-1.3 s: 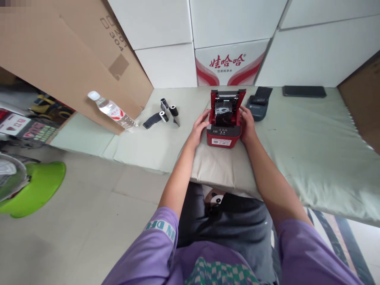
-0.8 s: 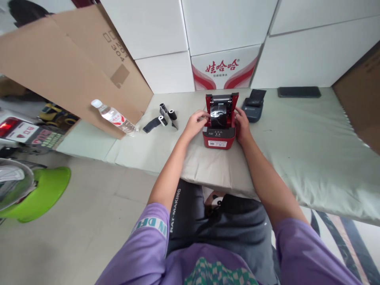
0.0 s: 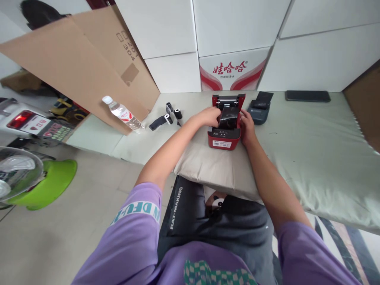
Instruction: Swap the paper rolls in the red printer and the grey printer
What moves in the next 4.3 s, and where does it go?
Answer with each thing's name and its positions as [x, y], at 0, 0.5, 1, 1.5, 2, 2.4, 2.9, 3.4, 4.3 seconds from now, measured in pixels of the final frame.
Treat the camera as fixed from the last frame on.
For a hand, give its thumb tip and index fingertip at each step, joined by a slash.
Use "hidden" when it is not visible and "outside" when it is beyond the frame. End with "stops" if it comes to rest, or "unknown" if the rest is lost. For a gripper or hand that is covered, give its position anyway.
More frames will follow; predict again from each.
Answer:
black paper roll with white core: [227, 118] [183, 104] [188, 114] stops
black paper roll with white core: [178, 114] [178, 114] [178, 114] [177, 114] [188, 86] [227, 119] [228, 123] [232, 125] hidden
left hand: [217, 126]/[220, 125] [184, 106]/[186, 98] [190, 111]/[189, 105] [178, 120]/[178, 114] [186, 94]/[186, 86] [222, 126]/[227, 122] [218, 124]/[222, 126] [222, 129]/[223, 129] [228, 122]/[227, 125]

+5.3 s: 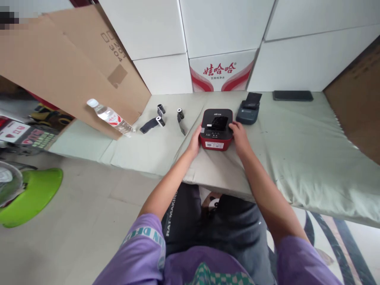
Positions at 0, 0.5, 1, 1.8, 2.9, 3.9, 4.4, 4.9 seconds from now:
red printer: [216, 130] [217, 97] stops
small grey printer: [248, 112] [248, 112] [248, 112] [222, 127] [221, 131] stops
left hand: [201, 123]/[207, 120] [207, 94]/[210, 91] [209, 108]/[208, 104] [211, 121]/[216, 119] [211, 125]/[216, 119] [212, 125]/[216, 119] [212, 125]/[215, 120] [211, 125]/[217, 116]
right hand: [226, 125]/[227, 121] [217, 98]/[227, 93] [231, 94]/[245, 85] [212, 135]/[236, 117] [216, 144]/[233, 113] [216, 143]/[234, 111] stops

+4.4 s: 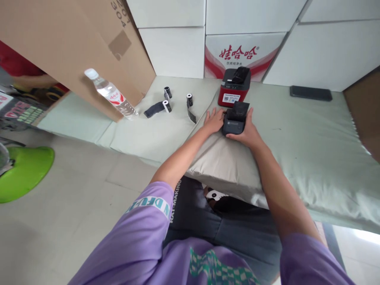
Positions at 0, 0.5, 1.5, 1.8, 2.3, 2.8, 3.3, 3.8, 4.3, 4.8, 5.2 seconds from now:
black paper roll with white core: hidden hidden [232, 119] [232, 119] [234, 118] [233, 108] [172, 96] [179, 93] [178, 99] stops
left hand: [223, 115]/[226, 111] [223, 115]/[229, 107] [225, 113]/[220, 113] [229, 110]/[222, 114] [228, 121]/[232, 123] [227, 113]/[235, 108] [173, 99]/[175, 90] [178, 95]/[181, 90] [181, 96]/[181, 89] [229, 103]/[229, 111] [227, 123]/[229, 123]
right hand: [225, 136]/[253, 105] [225, 137]/[253, 103] [228, 130]/[233, 114] [254, 117]/[236, 120] [256, 114]/[238, 115] [272, 112]/[251, 123] [266, 110]/[249, 121] [264, 110]/[250, 121] [261, 108]/[247, 119] [250, 111]/[245, 119] [246, 114]/[244, 118]

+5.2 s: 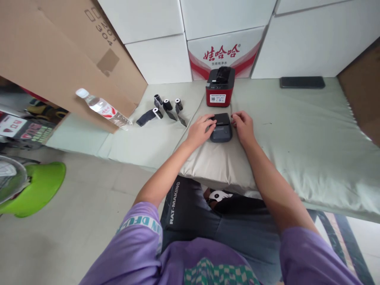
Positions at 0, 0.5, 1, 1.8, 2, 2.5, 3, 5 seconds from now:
red printer: [220, 87] [220, 87] [220, 87] [220, 87] [220, 87] [220, 87] [220, 86] [216, 121]
small grey printer: [221, 129] [221, 129] [218, 127] [250, 97] [247, 93] [251, 99] stops
left hand: [214, 124]/[217, 124] [216, 125]/[218, 124] [202, 129]/[209, 126] [203, 130]/[208, 131] [204, 130]/[209, 131] [209, 98]/[207, 95] [206, 89]/[214, 89] [205, 122]/[208, 104]
right hand: [232, 113]/[231, 117] [232, 119]/[231, 118] [217, 129]/[226, 116] [238, 108]/[259, 89] [236, 102]/[254, 85] [226, 93]/[231, 85] [220, 98]/[233, 79] [238, 109]/[232, 105]

